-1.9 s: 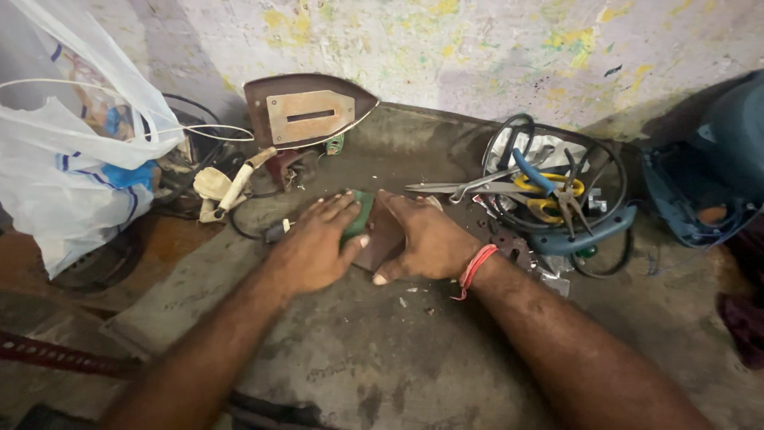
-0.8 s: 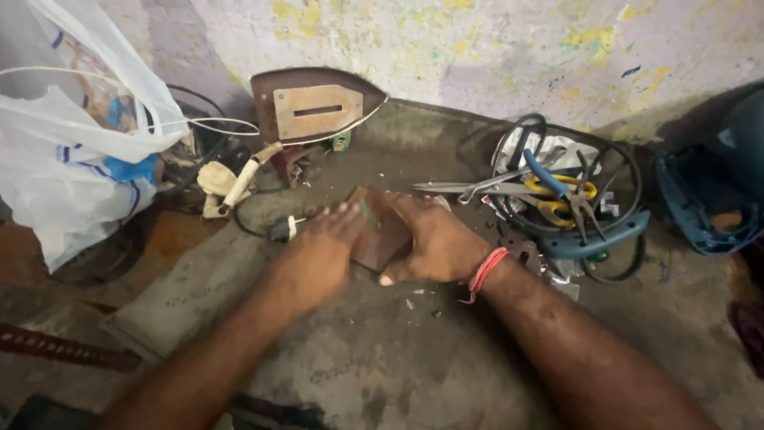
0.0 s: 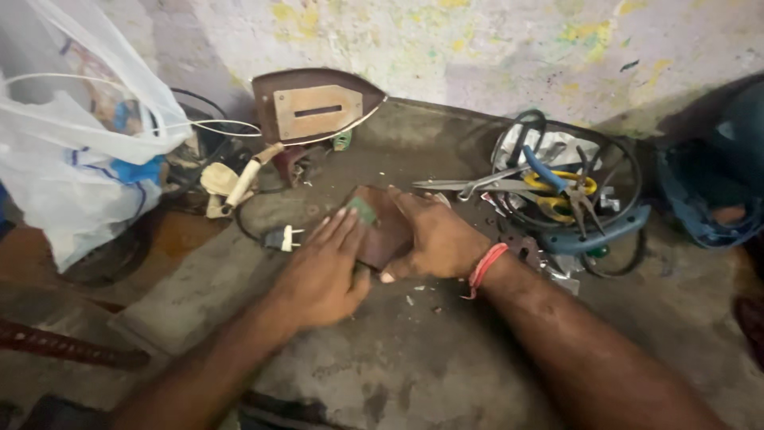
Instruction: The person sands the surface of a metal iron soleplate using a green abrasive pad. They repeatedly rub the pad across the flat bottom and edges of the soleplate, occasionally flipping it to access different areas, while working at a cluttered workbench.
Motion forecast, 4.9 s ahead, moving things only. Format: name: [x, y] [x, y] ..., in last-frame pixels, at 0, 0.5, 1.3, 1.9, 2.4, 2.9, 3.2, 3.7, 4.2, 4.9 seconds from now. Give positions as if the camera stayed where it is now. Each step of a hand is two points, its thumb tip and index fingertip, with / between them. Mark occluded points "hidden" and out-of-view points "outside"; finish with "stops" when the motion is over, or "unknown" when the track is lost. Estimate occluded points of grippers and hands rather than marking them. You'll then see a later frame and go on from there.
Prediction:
green abrasive pad: [359, 215] [362, 211] [354, 204] [358, 189] [360, 190] [359, 198] [359, 218] [357, 206] [358, 197] [353, 229]
left hand: [361, 271]/[355, 221] [363, 271]/[358, 218] [392, 306]/[354, 209] [397, 292]/[357, 194] [398, 291]/[361, 200] [394, 309]/[361, 208] [392, 344]/[360, 229] [389, 330]/[358, 219] [391, 320]/[358, 207] [386, 362]/[353, 242]

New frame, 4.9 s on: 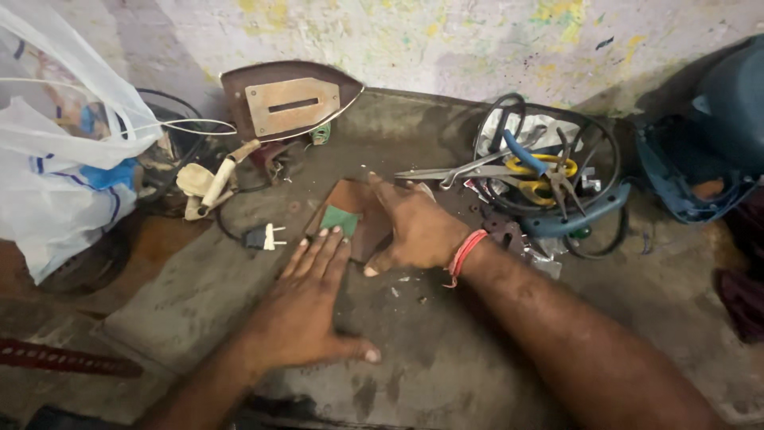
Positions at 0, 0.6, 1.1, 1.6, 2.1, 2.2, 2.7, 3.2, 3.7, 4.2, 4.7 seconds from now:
rusty brown iron soleplate: [371, 223] [375, 225] [374, 223] [373, 223] [371, 223] [373, 224] [374, 224] [372, 222] [371, 223] [378, 225] [388, 235]
green abrasive pad: [338, 223] [346, 214] [340, 220] [342, 221] [340, 220] [344, 211] [337, 221] [341, 222] [342, 216] [335, 196] [387, 188]
left hand: [376, 355]/[339, 236] [380, 338]/[349, 224] [366, 348]/[340, 232] [372, 364]/[344, 236] [366, 360]/[344, 235] [366, 346]/[343, 227] [368, 359]/[341, 236] [361, 368]/[340, 242] [366, 353]/[344, 234] [338, 240]/[345, 196] [353, 181]/[366, 148]
right hand: [376, 274]/[380, 173] [377, 273]/[379, 172] [376, 271]/[378, 173] [375, 271]/[382, 172] [377, 272]/[383, 173] [376, 271]/[382, 172] [378, 272]/[383, 171] [375, 272]/[384, 171] [374, 274]/[382, 172] [377, 265]/[374, 166] [391, 205]/[384, 152]

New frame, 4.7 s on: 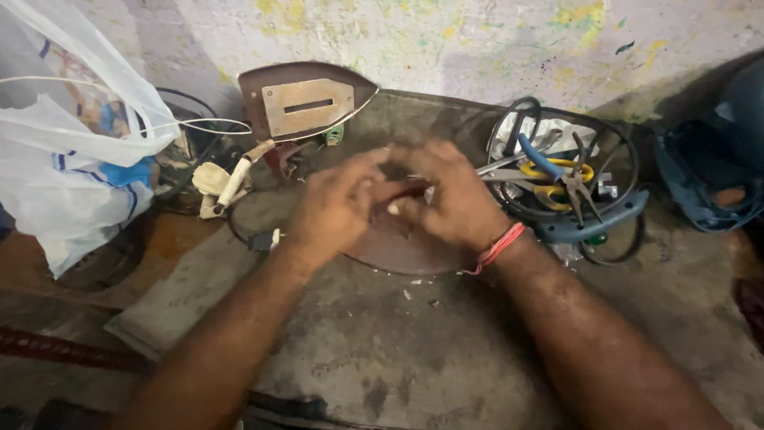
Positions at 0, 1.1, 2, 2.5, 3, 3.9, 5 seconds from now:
rusty brown iron soleplate: [398, 235] [395, 233] [380, 170] [377, 181] [382, 186] [389, 211] [391, 216]
green abrasive pad: [396, 189] [416, 171] [390, 169] [383, 187] [406, 164] [407, 184] [427, 176]
left hand: [362, 182]/[376, 149] [382, 216]/[359, 213] [363, 182]/[353, 194] [313, 161]/[318, 138] [314, 163]/[329, 150] [337, 174]/[329, 162] [343, 164]/[342, 158]
right hand: [400, 206]/[394, 153] [431, 184]/[433, 178] [404, 186]/[415, 179] [407, 190]/[407, 181] [411, 180]/[428, 179] [407, 205]/[413, 190] [439, 171]/[441, 161]

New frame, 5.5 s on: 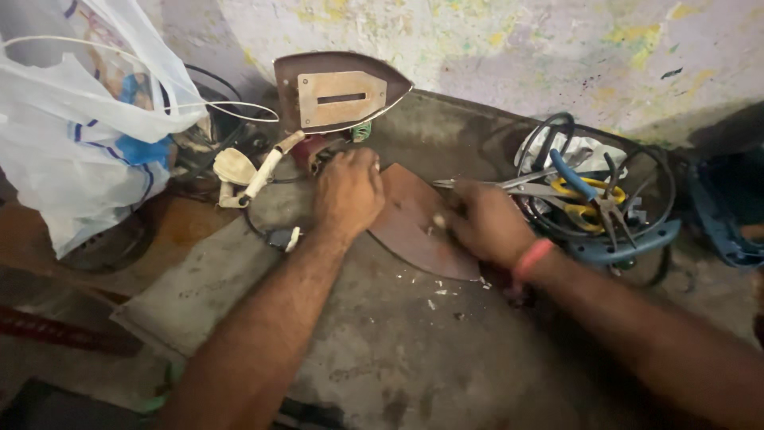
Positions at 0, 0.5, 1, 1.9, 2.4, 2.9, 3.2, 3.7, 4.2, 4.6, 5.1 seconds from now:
green abrasive pad: [451, 215] [452, 240] [457, 243] [418, 211] [433, 223] [448, 235] [458, 243] [460, 244] [446, 230] hidden hidden
right hand: [440, 217]/[453, 212] [443, 231]/[447, 217] [441, 220]/[453, 214] [410, 194]/[417, 182] [404, 173]/[416, 166] [403, 173]/[413, 160] [448, 214]/[454, 203] [436, 207]/[447, 197] [428, 197]/[437, 188] [411, 174]/[422, 163] [410, 177]/[416, 165]

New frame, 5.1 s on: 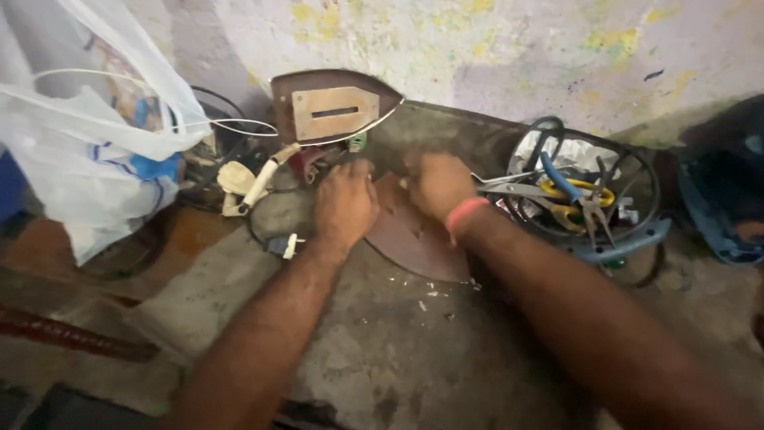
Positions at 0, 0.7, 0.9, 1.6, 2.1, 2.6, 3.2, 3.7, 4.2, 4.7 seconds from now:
green abrasive pad: hidden hidden hidden [450, 246] [467, 260] [455, 247] [469, 256] [448, 256] [457, 270] [469, 285]
right hand: [403, 182]/[409, 169] [391, 175]/[395, 164] [428, 223]/[437, 216] [428, 215]/[436, 202] [439, 234]/[453, 227] [425, 226]/[432, 216] [442, 227]/[439, 220] [422, 229]/[424, 219] [438, 243]/[447, 235] [447, 254]/[440, 250]

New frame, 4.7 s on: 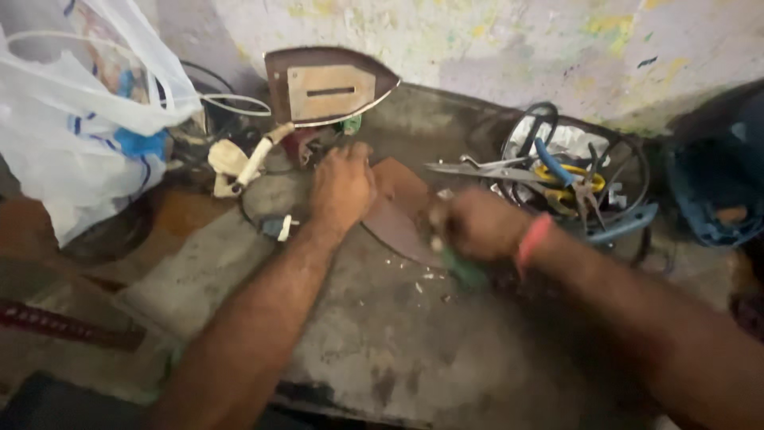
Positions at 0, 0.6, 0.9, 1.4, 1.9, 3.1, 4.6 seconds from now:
rusty brown iron soleplate: [405, 215] [407, 215] [392, 196] [417, 217] [414, 217] stops
green abrasive pad: [464, 268] [465, 184] [455, 164] [410, 182] [378, 195] [372, 205] [412, 240]
left hand: [366, 164]/[366, 152] [370, 144]/[368, 132] [467, 238]/[454, 175] [351, 213]/[366, 178] [360, 216]/[375, 200] [355, 241]/[366, 199] [384, 265]/[404, 237]
right hand: [444, 237]/[437, 233] [475, 162]/[484, 153] [467, 179]/[471, 146] [444, 201]/[441, 169] [439, 208]/[434, 181] [437, 214]/[434, 180] [436, 209]/[436, 172]

